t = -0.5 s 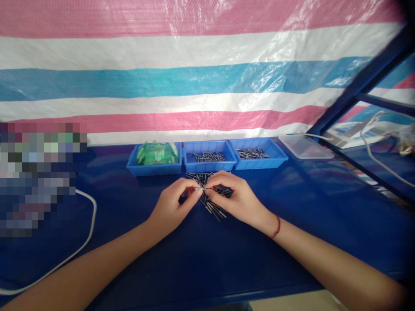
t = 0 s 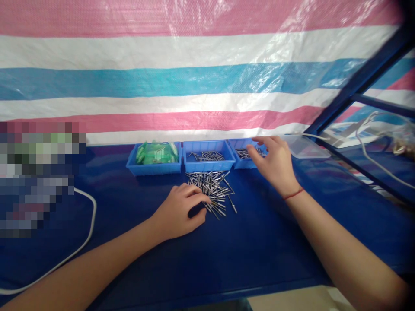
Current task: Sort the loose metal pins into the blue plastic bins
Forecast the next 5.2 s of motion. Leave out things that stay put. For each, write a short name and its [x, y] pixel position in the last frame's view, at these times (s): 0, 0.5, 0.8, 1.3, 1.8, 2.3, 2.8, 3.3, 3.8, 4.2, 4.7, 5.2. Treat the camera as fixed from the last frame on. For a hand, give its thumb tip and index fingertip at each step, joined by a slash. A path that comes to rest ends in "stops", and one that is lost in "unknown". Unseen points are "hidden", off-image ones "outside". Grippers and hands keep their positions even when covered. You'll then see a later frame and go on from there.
metal pin: hidden hidden [207, 197] [203, 192] [203, 192] [202, 189] [216, 171] hidden hidden hidden hidden hidden
metal pin: hidden hidden hidden hidden hidden hidden hidden hidden [206, 198] [200, 182] stops
left hand: [204, 209]/[210, 204] [206, 204]/[206, 206] [202, 196]/[205, 198] [200, 191]/[200, 191] [201, 193]/[200, 192] [200, 191]/[200, 190] [199, 190]/[200, 183] [209, 208]/[203, 199] [203, 198]/[201, 201] [193, 185]/[193, 189] [202, 193]/[205, 194] [198, 189]/[199, 191]
right hand: [250, 147]/[251, 141] [215, 189]/[213, 193] [207, 202]/[212, 209] [206, 197]/[205, 207] [204, 196]/[203, 202] [205, 194]/[204, 196] [222, 172]/[221, 175] [240, 156]/[237, 155] [220, 180]/[219, 185] [208, 184]/[206, 186] [208, 186]/[206, 190] [209, 187]/[206, 189]

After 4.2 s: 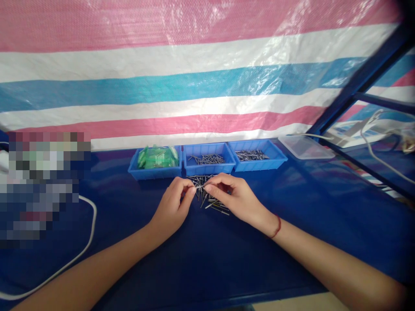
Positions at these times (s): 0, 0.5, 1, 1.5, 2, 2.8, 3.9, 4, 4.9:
metal pin: hidden hidden hidden hidden [208, 201] [203, 192] [200, 190] [201, 186] hidden
left hand: [193, 189]/[194, 193] [202, 198]/[205, 198] [198, 194]/[200, 195] [204, 205]/[202, 201] [203, 201]/[202, 204] [201, 197]/[200, 200] [197, 193]/[198, 194] [197, 194]/[198, 192] [213, 217]/[211, 219]
right hand: [207, 188]/[206, 191] [207, 190]/[206, 194] [208, 191]/[206, 194] [249, 149]/[250, 149] [220, 180]/[216, 180] [206, 190]/[205, 194] [207, 192]/[203, 194] [209, 188]/[205, 192] [224, 188]/[224, 195]

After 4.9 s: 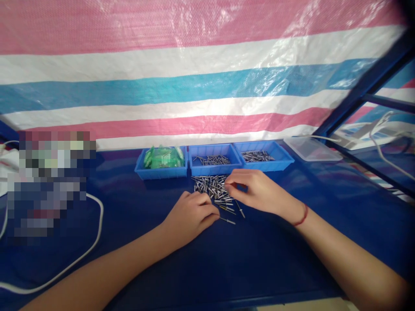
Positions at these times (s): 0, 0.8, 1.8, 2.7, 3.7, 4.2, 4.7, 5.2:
metal pin: [226, 220] [209, 197] [210, 195] [240, 157] hidden hidden hidden hidden
left hand: [219, 217]/[217, 219] [203, 194]/[205, 192] [205, 196]/[207, 196] [205, 198]/[207, 194] [201, 195]/[201, 198] stops
right hand: [231, 188]/[230, 195] [217, 202]/[220, 211] [211, 200]/[210, 203] [247, 161]/[244, 163] [216, 197]/[215, 196] [216, 198]/[214, 204] [213, 197]/[210, 201] [212, 198]/[211, 202]

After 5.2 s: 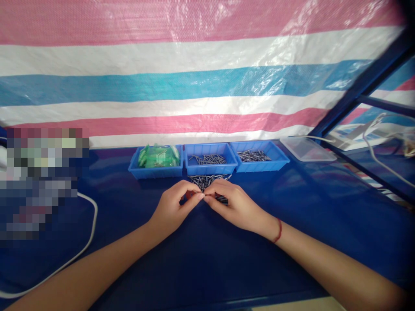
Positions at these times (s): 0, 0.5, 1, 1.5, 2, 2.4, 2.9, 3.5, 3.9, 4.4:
metal pin: [204, 194] [205, 194] [207, 193] [209, 187] hidden hidden hidden hidden hidden hidden
pile of loose metal pins: [208, 186] [208, 186] [208, 186] [208, 186] [208, 186] [208, 186] [212, 194] [211, 195] stops
metal pin: hidden hidden hidden hidden hidden hidden hidden [212, 187] [213, 185] [205, 191]
left hand: [199, 195]/[199, 197] [200, 195]/[200, 196] [200, 195]/[200, 196] [201, 196]/[201, 192] [196, 194]/[193, 186] [194, 193]/[198, 191] [205, 208]/[207, 187] [205, 204]/[207, 185] [207, 203]/[204, 198] [198, 193]/[199, 191]
right hand: [207, 199]/[206, 203] [209, 197]/[211, 202] [211, 196]/[211, 198] [216, 187]/[217, 190] [250, 153]/[249, 147] [224, 181]/[221, 185] [220, 209]/[220, 192] [216, 192]/[211, 190] [215, 186]/[210, 182] [207, 193]/[206, 192]

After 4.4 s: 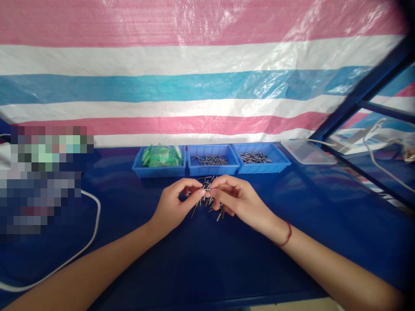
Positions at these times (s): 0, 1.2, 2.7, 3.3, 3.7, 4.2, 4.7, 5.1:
metal pin: [207, 190] [208, 194] [245, 154] hidden hidden hidden hidden hidden
left hand: [201, 192]/[201, 190] [203, 195]/[205, 193] [205, 208]/[201, 188] [202, 195]/[204, 194] [200, 189]/[203, 188] [202, 193]/[206, 192] stops
right hand: [211, 192]/[209, 191] [208, 201]/[205, 201] [248, 157]/[248, 150] [216, 191]/[214, 194] [213, 193]/[207, 190] [211, 196]/[207, 198] [212, 196]/[209, 198] [215, 193]/[213, 194]

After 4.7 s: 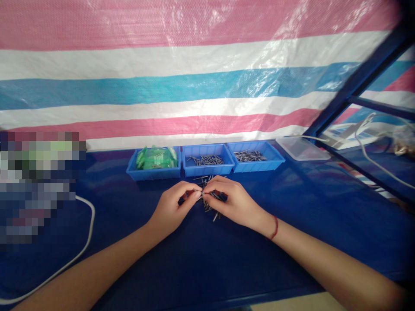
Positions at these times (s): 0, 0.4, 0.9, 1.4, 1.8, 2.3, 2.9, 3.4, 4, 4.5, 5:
metal pin: [202, 192] [204, 191] [225, 162] hidden hidden hidden hidden hidden hidden hidden hidden
left hand: [197, 194]/[201, 194] [199, 194]/[201, 193] [198, 199]/[198, 190] [194, 198]/[196, 197] [194, 193]/[195, 191] [195, 192]/[197, 190] [199, 199]/[201, 199] [200, 198]/[201, 199] [198, 196]/[198, 195] [192, 196]/[196, 195] [159, 216]/[156, 216]
right hand: [207, 197]/[204, 200] [210, 194]/[207, 196] [235, 162]/[234, 165] [230, 166]/[227, 161] [212, 188]/[210, 190] [204, 195]/[201, 194] [207, 194]/[207, 194] [207, 194]/[205, 193] [207, 196]/[205, 198] [249, 153]/[248, 149] [226, 172]/[222, 170]

